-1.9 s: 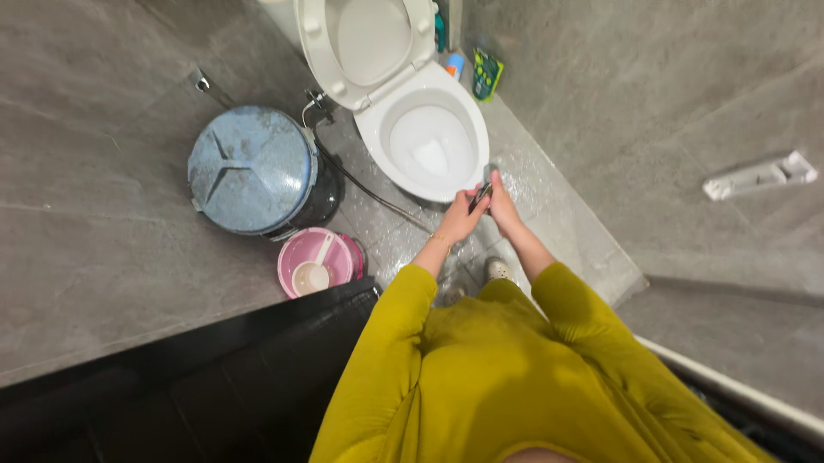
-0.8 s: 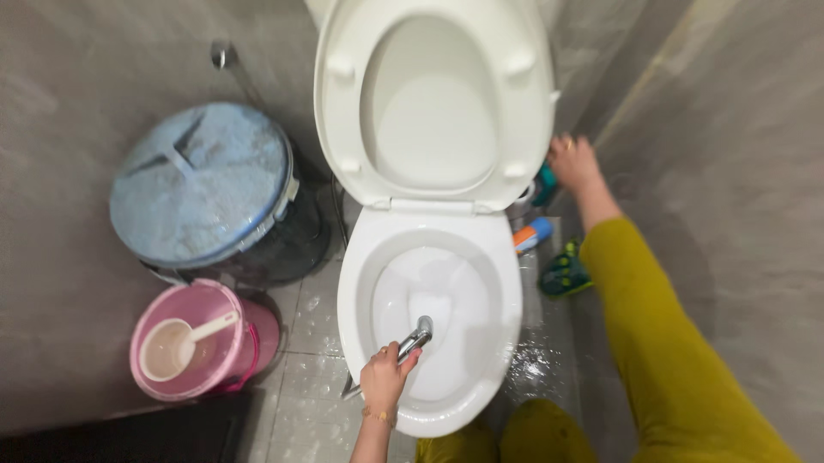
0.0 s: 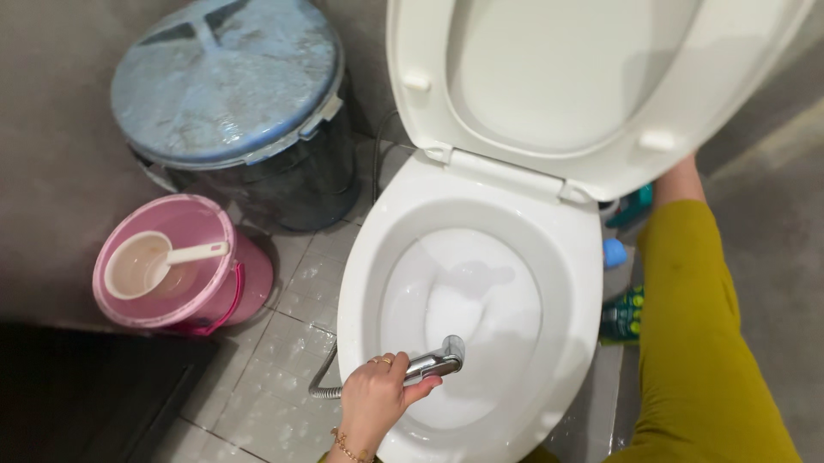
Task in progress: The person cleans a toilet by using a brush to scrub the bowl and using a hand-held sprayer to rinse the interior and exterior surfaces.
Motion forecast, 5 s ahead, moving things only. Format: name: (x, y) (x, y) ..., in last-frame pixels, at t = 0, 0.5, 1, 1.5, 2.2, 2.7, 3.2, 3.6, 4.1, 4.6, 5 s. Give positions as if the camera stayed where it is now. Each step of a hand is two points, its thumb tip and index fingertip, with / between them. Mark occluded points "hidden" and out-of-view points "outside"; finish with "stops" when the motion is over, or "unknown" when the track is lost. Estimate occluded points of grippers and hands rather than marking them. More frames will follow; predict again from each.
chrome hand-held bidet sprayer: (430, 365) (441, 363) (587, 441) (596, 436) (604, 436) (655, 420) (714, 398) outside outside outside outside
white toilet brush with black bristles: hidden (749, 178) outside outside outside outside outside outside outside outside outside
left hand: (438, 380)/(399, 372) (448, 378)/(414, 374) (589, 451)/(558, 424) (599, 451)/(567, 419) (608, 456)/(572, 420) (640, 430)/(628, 430) (690, 402)/(683, 409) outside outside outside outside
right hand: (636, 111)/(641, 105) (764, 193)/(786, 202) outside outside outside outside outside outside outside outside outside

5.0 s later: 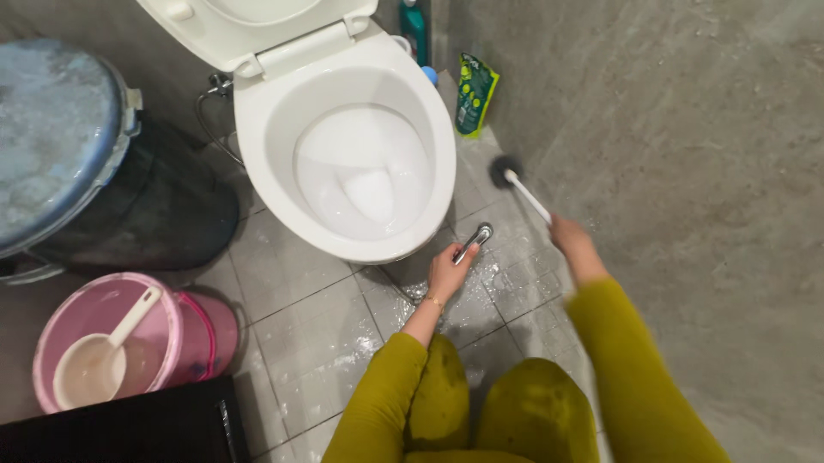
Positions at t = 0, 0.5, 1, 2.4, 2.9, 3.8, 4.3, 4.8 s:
chrome hand-held bidet sprayer: (469, 246) (472, 231) (459, 232) (398, 146) outside (235, 4) outside outside
white toilet brush with black bristles: (543, 213) (606, 275) (576, 220) (507, 181) outside outside outside hidden
left hand: (476, 246)/(465, 253) (472, 236)/(465, 243) (461, 234)/(456, 248) (399, 144)/(404, 163) outside/(222, 9) outside/(251, 35) outside/(246, 11) outside
right hand: (551, 230)/(553, 226) (618, 288)/(615, 278) (583, 232)/(586, 224) (524, 207)/(534, 199) outside outside outside outside

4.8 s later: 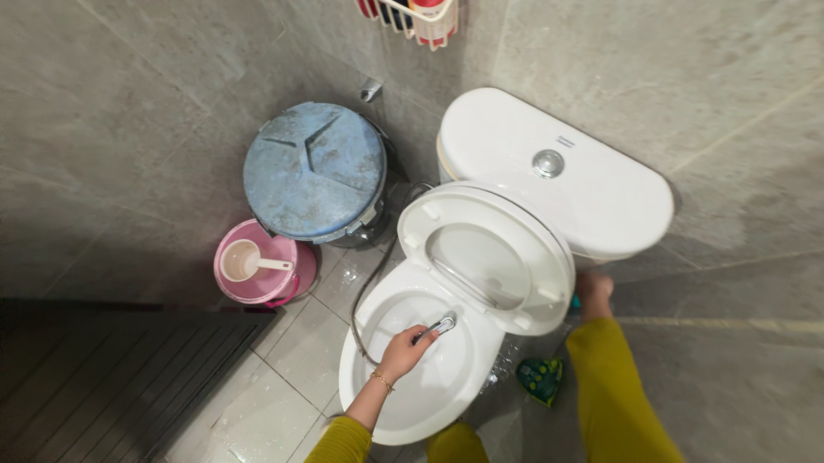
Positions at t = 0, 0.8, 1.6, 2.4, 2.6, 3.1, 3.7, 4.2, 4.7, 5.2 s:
chrome hand-held bidet sprayer: (434, 329) (449, 351) outside outside outside outside (215, 447) outside outside outside
left hand: (436, 335)/(430, 338) (432, 379)/(437, 352) (296, 445)/(316, 446) (180, 446)/(190, 449) (165, 451)/(177, 453) (89, 460)/(102, 459) (90, 449)/(105, 441) (85, 446)/(95, 439) outside/(102, 452) outside/(141, 451)
right hand: (577, 279)/(581, 276) (450, 343)/(442, 345) outside outside outside (202, 449)/outside (214, 427)/(218, 444) outside outside outside

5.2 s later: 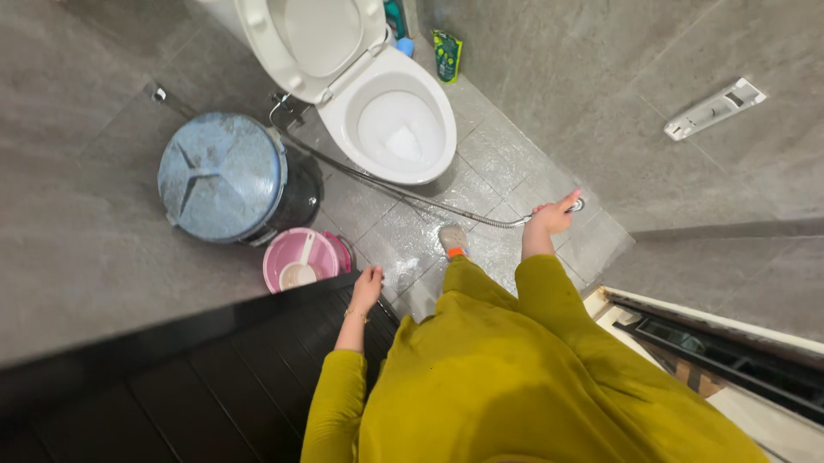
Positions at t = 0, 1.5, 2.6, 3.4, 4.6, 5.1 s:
chrome hand-held bidet sprayer: (565, 208) (323, 107) (257, 248) (202, 250) (295, 281) (347, 276)
black panelled door: (200, 386) (352, 307) outside outside outside (374, 453)
left hand: (381, 264)/(381, 268) (370, 240)/(369, 256) (561, 361)/(562, 361) (575, 379)/(576, 375) (552, 383)/(539, 384) (534, 380)/(524, 382)
right hand: (583, 187)/(557, 201) (321, 120)/(335, 118) (239, 252)/(267, 245) (183, 257)/(213, 244) (281, 291)/(301, 278) (333, 284)/(354, 271)

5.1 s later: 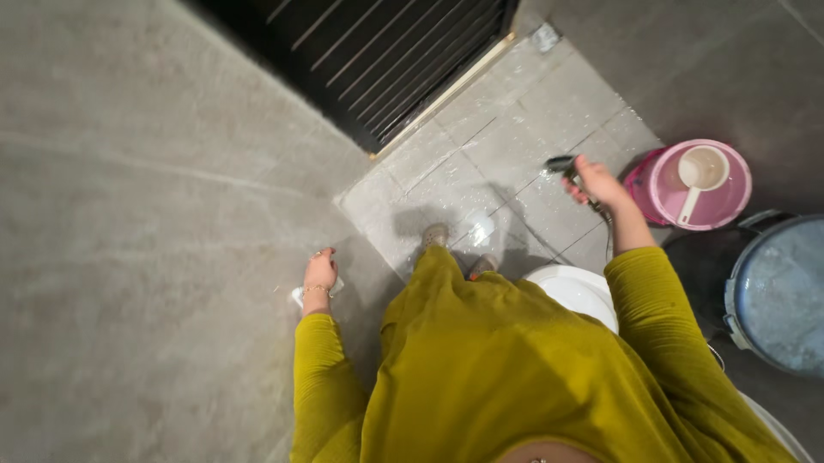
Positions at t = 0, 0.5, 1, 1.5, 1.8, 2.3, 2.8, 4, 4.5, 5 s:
chrome hand-held bidet sprayer: (572, 174) (610, 165) (588, 143) (573, 161) (593, 160) (747, 252) outside outside (791, 390) (776, 426)
white toilet seat ring: outside outside outside outside outside outside outside outside (753, 325) (757, 328)
left hand: (334, 259)/(336, 246) (349, 235)/(350, 223) (453, 210)/(452, 204) (566, 145)/(578, 144) (597, 141)/(610, 160) (784, 253)/(754, 252) outside outside (689, 328)/(707, 328) (700, 324)/(723, 327)
right hand: (580, 153)/(568, 183) (620, 145)/(601, 172) (580, 134)/(589, 159) (581, 140)/(574, 169) (607, 141)/(589, 172) (784, 265)/(732, 249) outside outside (808, 410)/(773, 378) (796, 450)/(747, 407)

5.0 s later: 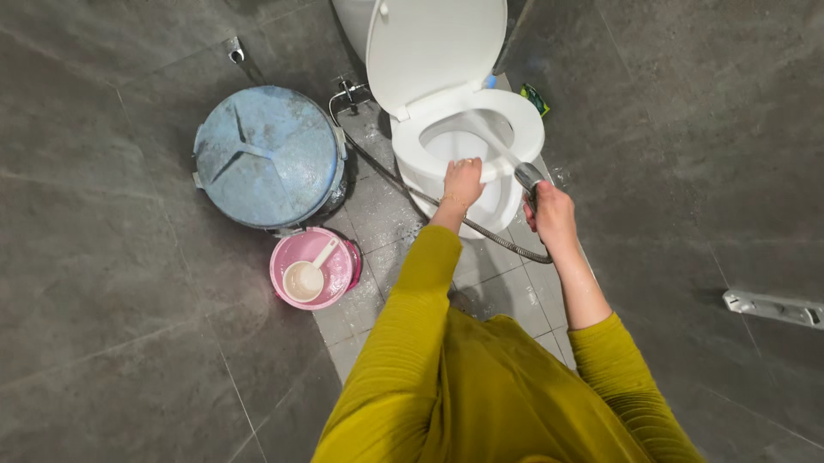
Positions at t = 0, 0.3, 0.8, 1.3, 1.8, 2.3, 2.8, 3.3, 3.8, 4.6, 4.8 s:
chrome hand-held bidet sprayer: (532, 188) (537, 204) (532, 211) (533, 169) (527, 81) (532, 75) (502, 111) (552, 149) (519, 179) (543, 292) (489, 261)
white toilet seat ring: (467, 134) (468, 137) (465, 130) (467, 138) (456, 47) (477, 183) (477, 196) (450, 61) (440, 64) stops
white toilet lid: (435, 46) (435, 46) (435, 46) (435, 46) outside (475, 126) (475, 135) (448, 48) (440, 60) stops
left hand: (483, 184)/(478, 167) (483, 182)/(480, 169) (468, 153)/(477, 141) (479, 162)/(483, 153) (414, 8)/outside (456, 155)/(461, 143) (454, 171)/(459, 151) (389, 20)/(382, 7) (408, 86)/(387, 68) (427, 241)/(430, 245) (369, 302)/(365, 297)
right hand: (545, 178)/(527, 203) (552, 198)/(531, 221) (544, 207)/(522, 222) (554, 162)/(524, 183) (547, 63)/(517, 100) (555, 47)/(525, 91) (514, 93)/(497, 127) (579, 135)/(544, 156) (532, 170)/(511, 195) (560, 271)/(535, 295) (501, 242)/(487, 268)

